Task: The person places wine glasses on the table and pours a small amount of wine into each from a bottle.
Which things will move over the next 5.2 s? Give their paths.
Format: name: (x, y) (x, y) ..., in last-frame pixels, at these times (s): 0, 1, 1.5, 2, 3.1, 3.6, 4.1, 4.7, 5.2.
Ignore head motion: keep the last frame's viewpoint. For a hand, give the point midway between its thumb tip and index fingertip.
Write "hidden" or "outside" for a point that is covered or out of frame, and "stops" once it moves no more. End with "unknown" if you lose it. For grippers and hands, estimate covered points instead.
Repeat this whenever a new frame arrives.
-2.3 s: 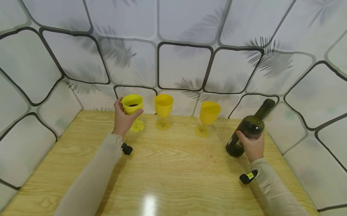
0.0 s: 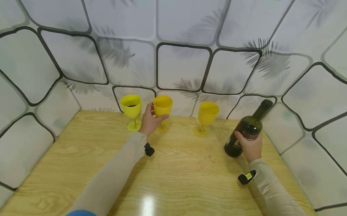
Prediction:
dark green wine bottle: (248, 128) (245, 128) (234, 126) (222, 126) (212, 127) (210, 128) (210, 129) (212, 129) (213, 129)
yellow plastic wine glass: (163, 111) (167, 130) (168, 134) (170, 136) (171, 139) stops
left hand: (161, 107) (166, 126) (168, 130) (169, 132) (170, 137) (170, 136) (172, 131) (175, 133) (175, 133)
right hand: (242, 128) (238, 127) (228, 125) (218, 126) (210, 128) stops

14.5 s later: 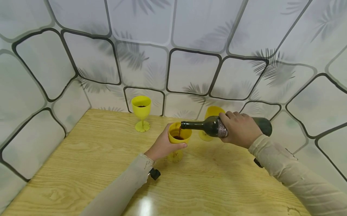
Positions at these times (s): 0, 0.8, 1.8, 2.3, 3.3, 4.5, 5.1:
dark green wine bottle: (226, 127) hidden (225, 127) (225, 127) (224, 127) (217, 133) (226, 131)

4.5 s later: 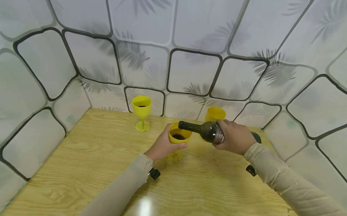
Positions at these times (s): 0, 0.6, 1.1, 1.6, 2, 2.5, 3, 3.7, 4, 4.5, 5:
dark green wine bottle: (217, 133) (226, 132) (245, 134) (254, 137) (257, 137) (261, 138) stops
yellow plastic wine glass: (179, 140) (179, 140) (179, 140) (179, 140) (179, 140) (179, 140) (180, 140) (180, 132) (181, 125) (179, 115) (179, 114)
left hand: (183, 135) (183, 134) (183, 134) (183, 134) (183, 134) (183, 134) (181, 134) (181, 126) (181, 119) (178, 111) (176, 112)
right hand: (215, 136) (223, 133) (241, 134) (249, 135) (253, 135) (256, 136) stops

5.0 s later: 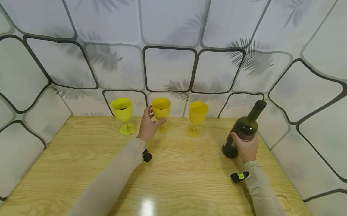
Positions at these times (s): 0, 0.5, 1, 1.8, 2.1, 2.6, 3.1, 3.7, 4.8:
dark green wine bottle: (244, 129) (244, 129) (244, 129) (245, 128) (244, 129) (245, 129) (244, 129) (236, 131) (225, 130)
yellow plastic wine glass: (197, 118) (197, 118) (197, 118) (199, 120) (201, 126) (198, 139) (180, 145) (169, 147) (170, 146)
left hand: (158, 111) (176, 124) (190, 114) (200, 114) (203, 120) (200, 132) (181, 138) (172, 142) (173, 142)
right hand: (240, 128) (240, 128) (240, 129) (239, 128) (240, 128) (239, 128) (238, 128) (230, 130) (221, 130)

